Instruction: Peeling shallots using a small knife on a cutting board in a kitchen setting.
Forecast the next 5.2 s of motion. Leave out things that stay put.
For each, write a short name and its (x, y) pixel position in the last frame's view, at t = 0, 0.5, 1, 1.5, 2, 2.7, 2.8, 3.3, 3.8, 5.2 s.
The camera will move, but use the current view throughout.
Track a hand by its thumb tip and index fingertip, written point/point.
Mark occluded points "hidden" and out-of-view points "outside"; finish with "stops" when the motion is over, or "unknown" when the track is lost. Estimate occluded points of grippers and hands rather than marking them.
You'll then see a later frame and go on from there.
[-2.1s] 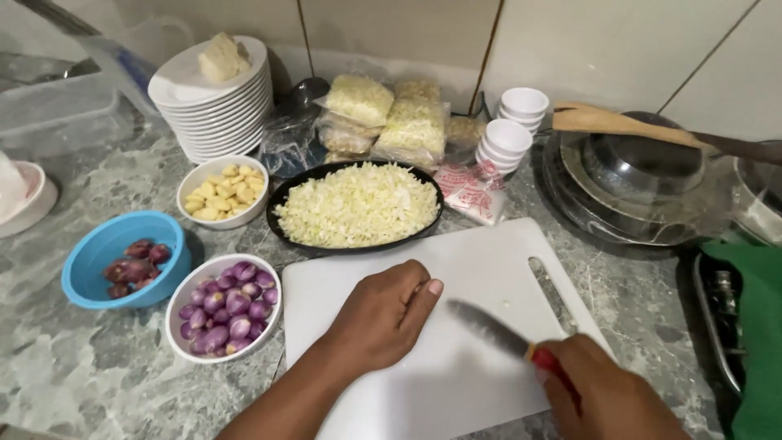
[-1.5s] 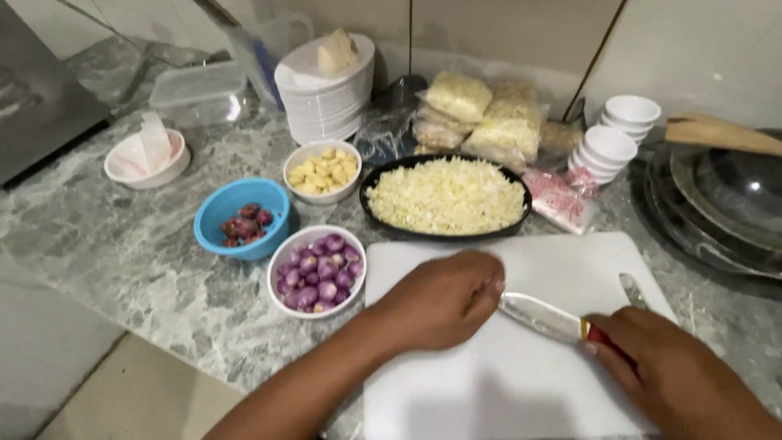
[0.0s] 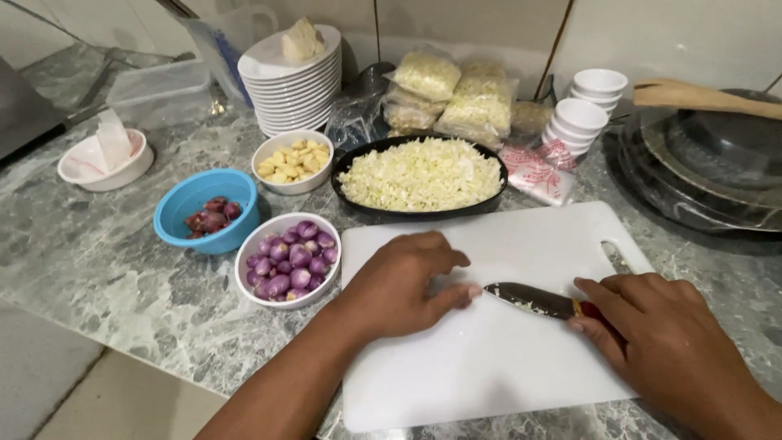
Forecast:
small knife with red handle: (572, 308) (603, 321) (603, 321) (603, 321) (603, 321) (603, 321) (603, 321) (559, 317) (572, 288) (577, 302)
single purple shallot: hidden (459, 308) (459, 308) (459, 308) (459, 308) (448, 308) (444, 314) (467, 273) (469, 280) (480, 288)
right hand: (579, 330)/(578, 286) (532, 346)/(523, 302) (444, 329)/(428, 286) (437, 329)/(426, 291) (449, 319)/(438, 291) (444, 327)/(432, 267) (440, 336)/(433, 271) (558, 337)/(566, 314) (555, 311)/(587, 259) (566, 332)/(577, 273)

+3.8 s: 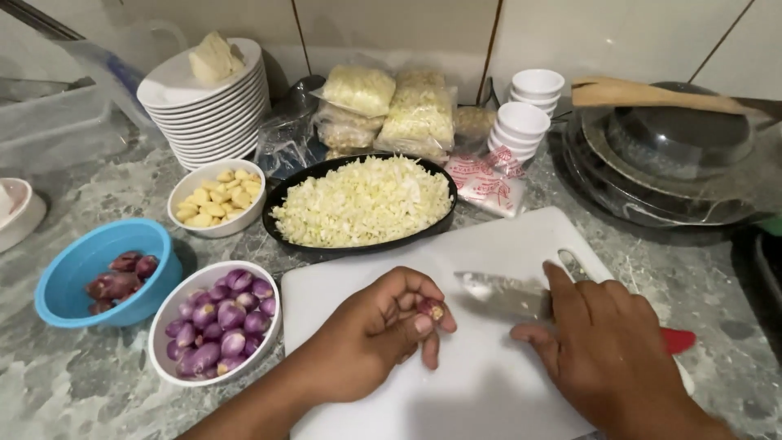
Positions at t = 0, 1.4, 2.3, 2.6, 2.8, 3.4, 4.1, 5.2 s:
small knife with red handle: (538, 302) (544, 316) (472, 380) (469, 378) (468, 377) (459, 368) (462, 371) (493, 329)
single purple shallot: (430, 309) (442, 318) (453, 335) (452, 334) (452, 336) (449, 336) (455, 342) (487, 310)
left hand: (429, 317)/(437, 308) (441, 328)/(447, 310) (454, 372)/(451, 330) (455, 374)/(452, 333) (457, 368)/(452, 340) (453, 354)/(446, 341) (449, 361)/(446, 347) (98, 347)/(109, 293)
right hand: (524, 328)/(549, 269) (538, 351)/(541, 285) (466, 405)/(467, 314) (466, 400)/(464, 310) (468, 395)/(462, 311) (464, 383)/(454, 309) (464, 387)/(454, 320) (497, 350)/(490, 291)

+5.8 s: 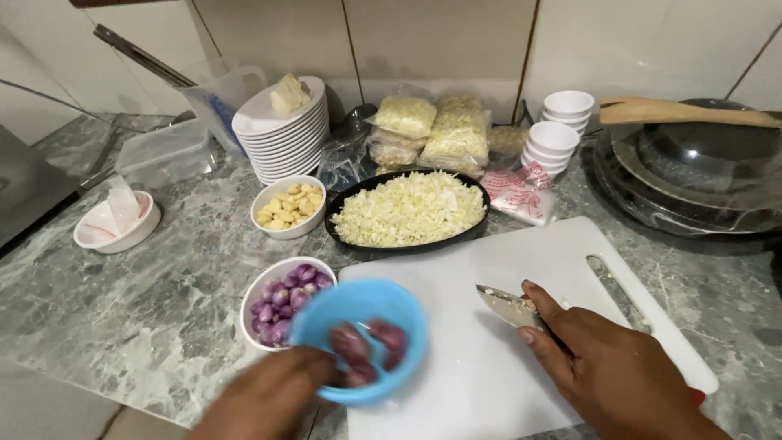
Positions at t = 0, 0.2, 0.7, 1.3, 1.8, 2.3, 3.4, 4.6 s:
blue plastic bowl: (359, 341) (414, 356) (405, 336) (407, 318) (343, 263) (333, 282) (151, 342) (160, 305)
bunch of unpeeled shallots: (364, 351) (413, 357) hidden hidden (412, 327) stops
small clear plastic bag: hidden (413, 423) (396, 384) (396, 320) (317, 275) (368, 328) (176, 236) (116, 209)
left hand: (332, 423)/(340, 366) (385, 405)/(392, 356) (381, 386)/(364, 321) (375, 299)/(388, 288) (285, 266)/(317, 243) (357, 356)/(306, 299) (188, 397)/(170, 388) (192, 355)/(176, 341)
right hand: (533, 339)/(527, 283) (531, 341)/(526, 284) (526, 344)/(522, 287) (525, 344)/(523, 289) (525, 345)/(524, 288) (519, 342)/(530, 287) (198, 234)/(211, 233) (180, 212)/(155, 208)

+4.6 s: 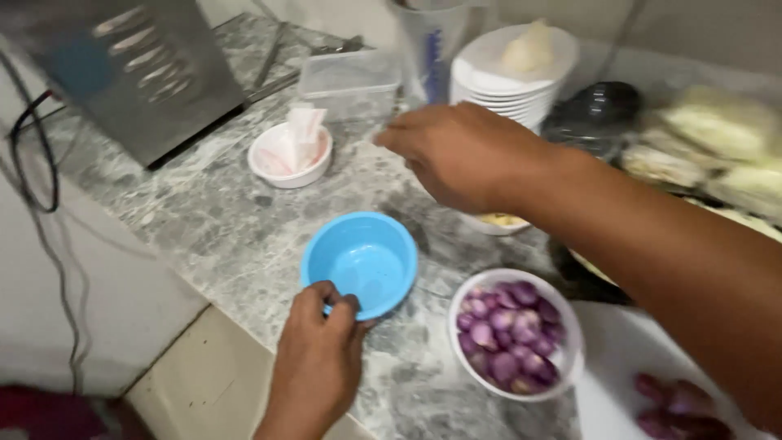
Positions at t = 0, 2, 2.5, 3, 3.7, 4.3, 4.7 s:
blue plastic bowl: (359, 265) hidden hidden outside hidden hidden hidden
bunch of unpeeled shallots: (678, 409) (678, 409) (678, 409) (678, 409) (750, 367) outside outside
right hand: (412, 161)/(378, 145) outside outside outside outside outside outside

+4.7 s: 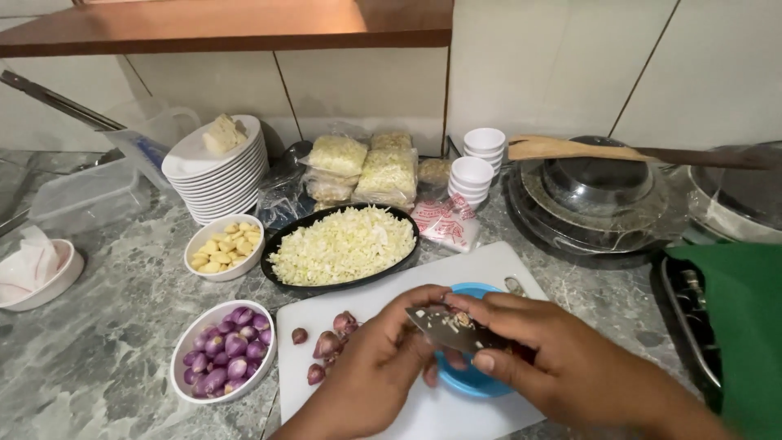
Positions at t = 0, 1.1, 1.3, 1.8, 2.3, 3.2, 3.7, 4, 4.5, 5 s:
small knife with red handle: (479, 339) (489, 358) (490, 354) (484, 343) (517, 319) (519, 328) (520, 339) (505, 376) (483, 371) (483, 348)
single purple shallot: (461, 318) (481, 333) (483, 333) (462, 324) (455, 322) (440, 317) (440, 326) (463, 340) stops
left hand: (438, 331)/(450, 296) (471, 340)/(467, 331) (480, 340)/(472, 338) (468, 337)/(452, 328) (457, 339)/(460, 311) (440, 324)/(451, 305) (436, 336)/(443, 313) (464, 364)/(464, 330) (459, 359)/(455, 333) (458, 349)/(460, 320)
right hand: (477, 357)/(440, 298) (492, 376)/(483, 309) (495, 372)/(485, 310) (496, 357)/(478, 309) (520, 334)/(493, 301) (511, 343)/(505, 290) (511, 357)/(502, 307) (499, 395)/(489, 319) (487, 384)/(468, 323) (490, 361)/(469, 319)

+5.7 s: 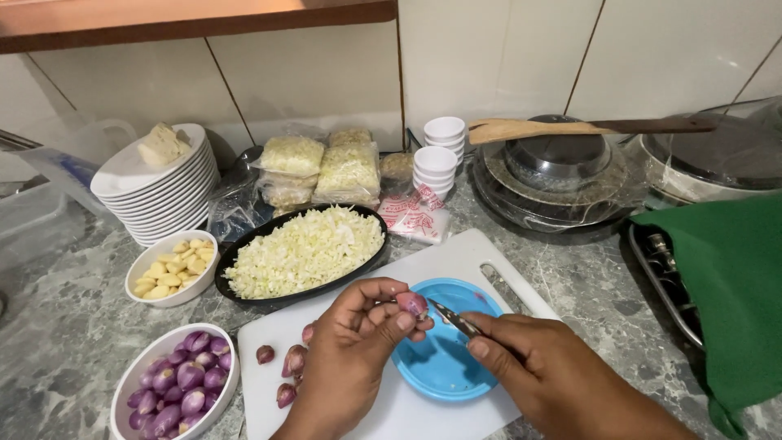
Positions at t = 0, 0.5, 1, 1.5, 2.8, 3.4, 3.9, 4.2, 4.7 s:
small knife with red handle: (467, 328) (476, 363) (459, 354) (460, 343) (474, 310) (466, 357) (462, 347) (466, 343) (473, 331)
single purple shallot: (412, 304) (425, 320) (427, 325) (427, 322) (417, 313) (426, 326) (423, 329) (429, 324) (431, 323)
left hand: (410, 316)/(405, 291) (422, 333)/(416, 310) (432, 347)/(420, 319) (430, 341)/(424, 308) (422, 329)/(416, 298) (429, 345)/(421, 315) (431, 350)/(420, 316) (430, 345)/(428, 305) (430, 341)/(432, 301)
right hand: (474, 346)/(462, 312) (465, 384)/(448, 310) (469, 372)/(446, 311) (471, 354)/(440, 309) (485, 321)/(458, 316) (468, 377)/(441, 317) (470, 362)/(440, 318) (478, 358)/(444, 316) (486, 343)/(449, 313)

